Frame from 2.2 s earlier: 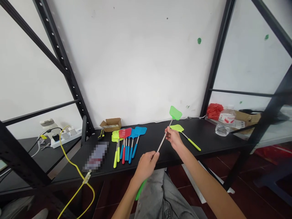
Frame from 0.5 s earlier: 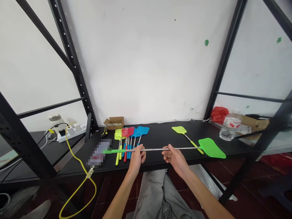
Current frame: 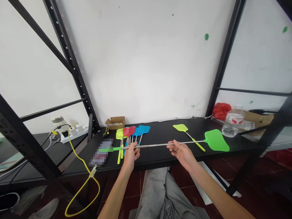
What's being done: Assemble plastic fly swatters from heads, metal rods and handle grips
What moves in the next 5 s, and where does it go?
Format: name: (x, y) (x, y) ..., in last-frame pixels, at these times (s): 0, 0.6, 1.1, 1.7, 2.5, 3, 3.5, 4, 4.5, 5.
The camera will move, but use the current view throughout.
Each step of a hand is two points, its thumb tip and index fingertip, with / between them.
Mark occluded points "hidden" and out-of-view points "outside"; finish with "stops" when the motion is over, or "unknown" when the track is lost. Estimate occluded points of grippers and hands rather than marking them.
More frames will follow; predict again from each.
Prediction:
green telescopic fly swatter: (163, 145) (158, 142) (153, 141) (140, 145) (126, 146) (124, 148) (125, 148) (129, 146) (130, 150) (147, 142)
left hand: (137, 142)/(134, 151) (123, 141)/(119, 151) (121, 139)/(118, 149) (137, 139)/(134, 150) (139, 141)/(136, 150) (141, 143)/(137, 150) (136, 140)/(136, 149) (127, 140)/(126, 150) (143, 142)/(142, 154) (129, 139)/(127, 150)
right hand: (174, 141)/(170, 143) (182, 136)/(177, 139) (185, 134)/(181, 137) (178, 139)/(173, 140) (182, 137)/(179, 137) (184, 136)/(179, 138) (192, 134)/(186, 136) (199, 132)/(193, 134) (186, 136)/(178, 139) (198, 132)/(191, 135)

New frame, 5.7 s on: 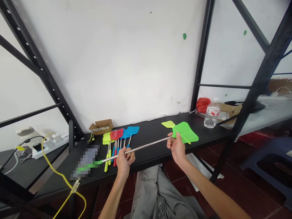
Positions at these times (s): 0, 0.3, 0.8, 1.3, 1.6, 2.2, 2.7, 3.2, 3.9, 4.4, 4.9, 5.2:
green telescopic fly swatter: (139, 148) (142, 143) (149, 143) (156, 140) (156, 142) (159, 140) (165, 140) (163, 143) (171, 130) (168, 130) stops
blue telescopic fly swatter: (130, 141) (130, 141) (130, 141) (130, 141) (130, 141) (130, 141) (130, 141) (130, 141) (130, 141) (131, 144) (145, 136) (156, 139)
left hand: (127, 146)/(126, 158) (119, 143)/(119, 156) (125, 145)/(125, 157) (120, 142)/(122, 155) (121, 145)/(121, 156) (123, 146)/(124, 157) (128, 148)/(129, 161) (143, 151)/(144, 164) (130, 152)/(129, 150) (131, 154)/(130, 150) (137, 149)/(139, 142) (150, 154)/(152, 148)
right hand: (178, 132)/(169, 135) (180, 129)/(173, 131) (179, 131)/(170, 135) (172, 133)/(166, 136) (175, 133)/(168, 136) (177, 131)/(170, 135) (180, 129)/(173, 134) (167, 136)/(159, 141) (174, 136)/(173, 133) (175, 137)/(174, 132) (165, 137)/(162, 137) (164, 135)/(160, 136)

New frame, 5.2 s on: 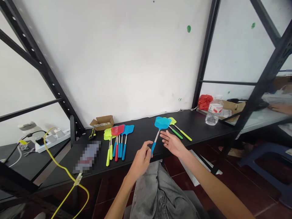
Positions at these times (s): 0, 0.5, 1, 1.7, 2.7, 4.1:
blue telescopic fly swatter: (157, 135) (160, 134) (155, 149) (158, 151) (156, 146) (157, 144)
left hand: (151, 150)/(154, 144) (149, 148)/(152, 145) (158, 152)/(159, 153) (157, 152)/(157, 166) (153, 150)/(153, 159) (150, 151)/(150, 159)
right hand: (166, 131)/(161, 133) (166, 130)/(164, 134) (157, 141)/(154, 145) (166, 132)/(164, 136) (162, 134)/(159, 141) (162, 135)/(158, 142)

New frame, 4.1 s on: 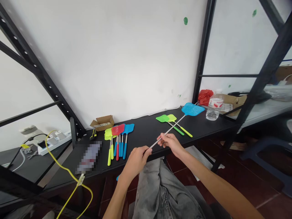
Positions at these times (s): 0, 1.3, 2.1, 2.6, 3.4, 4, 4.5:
blue telescopic fly swatter: (156, 142) (137, 145) (122, 139) (110, 141) (106, 143) (102, 144) (102, 144)
left hand: (150, 149)/(151, 158) (119, 158)/(117, 162) (131, 137)/(133, 145) (116, 139)/(117, 142) (110, 141)/(112, 143) (109, 141)/(108, 145) (111, 141)/(110, 145)
right hand: (162, 133)/(158, 140) (175, 122)/(172, 126) (163, 133)/(157, 134) (166, 129)/(162, 130) (168, 129)/(164, 129) (176, 125)/(173, 127) (174, 126)/(176, 128)

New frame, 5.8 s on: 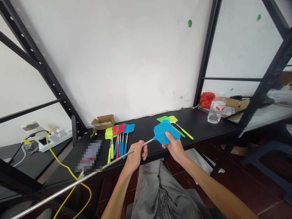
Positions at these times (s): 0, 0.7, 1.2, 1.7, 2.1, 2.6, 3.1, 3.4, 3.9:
blue telescopic fly swatter: (105, 166) (117, 169) (132, 144) (132, 146) (133, 149) (133, 148) (129, 141) (131, 145) (128, 145)
left hand: (143, 141)/(145, 152) (150, 143)/(149, 155) (127, 138)/(127, 151) (129, 141)/(127, 153) (137, 143)/(136, 156) (135, 141)/(133, 155) (117, 139)/(115, 152) (116, 140)/(113, 153) (113, 140)/(111, 153)
right hand: (166, 133)/(165, 135) (159, 139)/(154, 142) (181, 123)/(177, 126) (182, 124)/(176, 129) (176, 129)/(167, 134) (170, 129)/(163, 131) (182, 122)/(180, 125) (177, 130)/(173, 129) (172, 132)/(169, 129)

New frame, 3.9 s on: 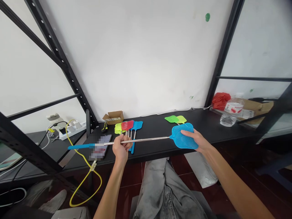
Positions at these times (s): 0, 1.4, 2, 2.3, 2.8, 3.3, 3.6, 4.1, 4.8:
blue telescopic fly swatter: (137, 141) (149, 138) (148, 139) (147, 139) (151, 143) (144, 130) (162, 135) (173, 130) (174, 126)
left hand: (124, 134)/(122, 146) (112, 133)/(115, 144) (113, 135)/(114, 145) (111, 134)/(111, 146) (129, 137)/(128, 146) (131, 133)/(133, 140) (154, 139)/(155, 142) (165, 155)/(168, 152) (145, 147)/(142, 143)
right hand: (181, 131)/(178, 128) (181, 131)/(177, 127) (181, 131)/(177, 128) (181, 132)/(177, 128) (172, 137)/(167, 134) (175, 129)/(167, 130) (165, 137)/(159, 137) (172, 133)/(170, 131) (179, 135)/(173, 128)

